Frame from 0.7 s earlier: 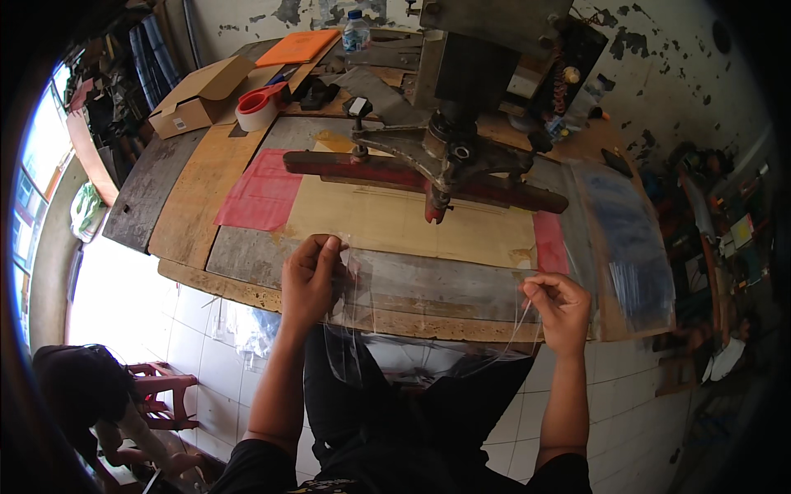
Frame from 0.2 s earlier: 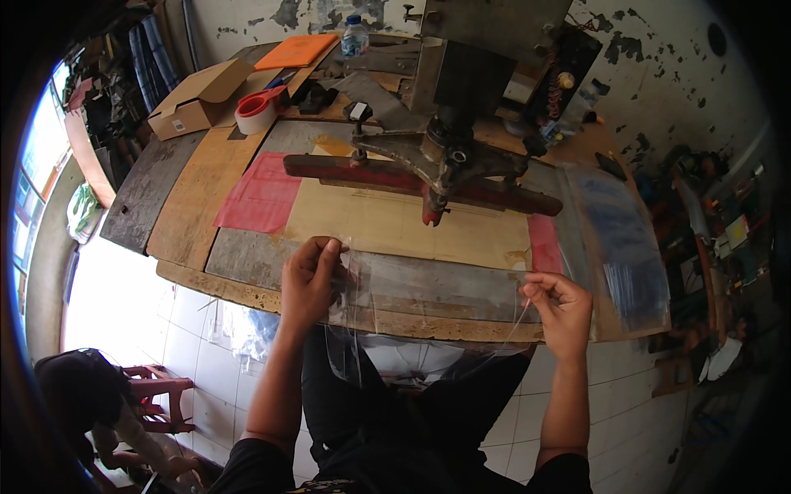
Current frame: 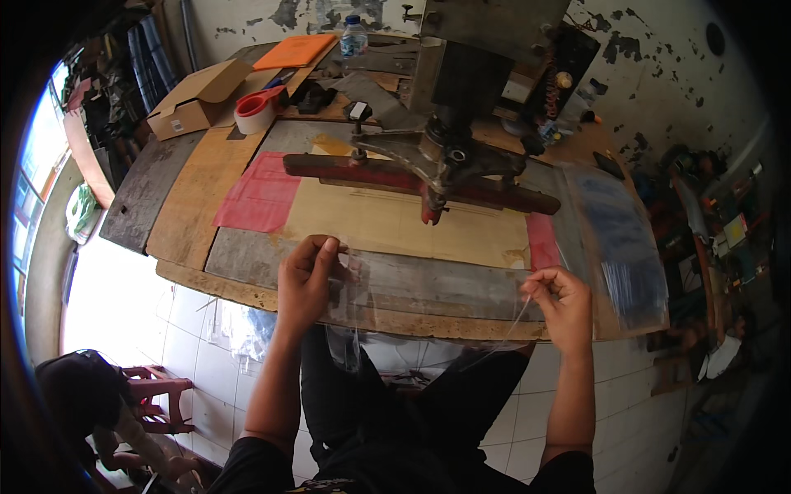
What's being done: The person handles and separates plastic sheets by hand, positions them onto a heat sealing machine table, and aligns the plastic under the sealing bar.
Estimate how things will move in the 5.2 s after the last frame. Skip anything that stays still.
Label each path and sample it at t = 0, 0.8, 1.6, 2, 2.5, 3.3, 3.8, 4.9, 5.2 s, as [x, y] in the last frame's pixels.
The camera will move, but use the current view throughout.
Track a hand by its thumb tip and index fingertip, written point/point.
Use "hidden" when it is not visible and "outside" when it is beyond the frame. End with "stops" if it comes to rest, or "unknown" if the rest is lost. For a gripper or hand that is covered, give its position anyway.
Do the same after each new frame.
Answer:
clear plastic sheet: [426, 311] [433, 323] [427, 324] [421, 340] [420, 341] [427, 304] [425, 300] [416, 295] [417, 295]
left hand: [332, 240]/[342, 251] [344, 253]/[357, 259] [330, 275]/[337, 276] [326, 322]/[330, 319] [323, 322]/[322, 317] [347, 211]/[343, 219] [346, 216]/[341, 220] [344, 232]/[341, 218] [344, 232]/[341, 219]
right hand: [527, 282]/[531, 281] [536, 276]/[537, 277] [521, 298]/[519, 297] [510, 338]/[511, 334] [502, 338]/[504, 339] [496, 231]/[500, 229] [494, 235]/[496, 231] [506, 244]/[501, 231] [508, 248]/[504, 234]

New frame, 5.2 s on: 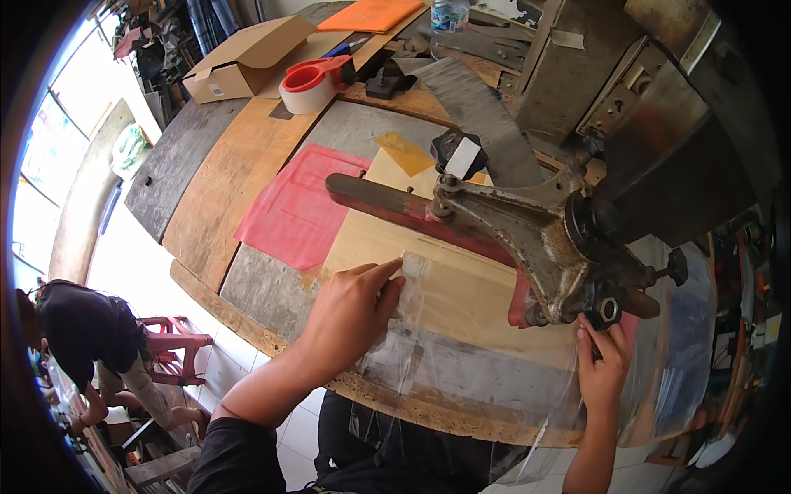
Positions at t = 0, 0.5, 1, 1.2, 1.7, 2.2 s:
left hand: [398, 286]/[397, 263] [409, 273]/[408, 255] [410, 269]/[411, 249] stops
right hand: [584, 335]/[585, 319] [589, 325]/[589, 310] [601, 327]/[602, 317] [602, 329]/[602, 315] [592, 322]/[593, 312] [590, 322]/[589, 308]

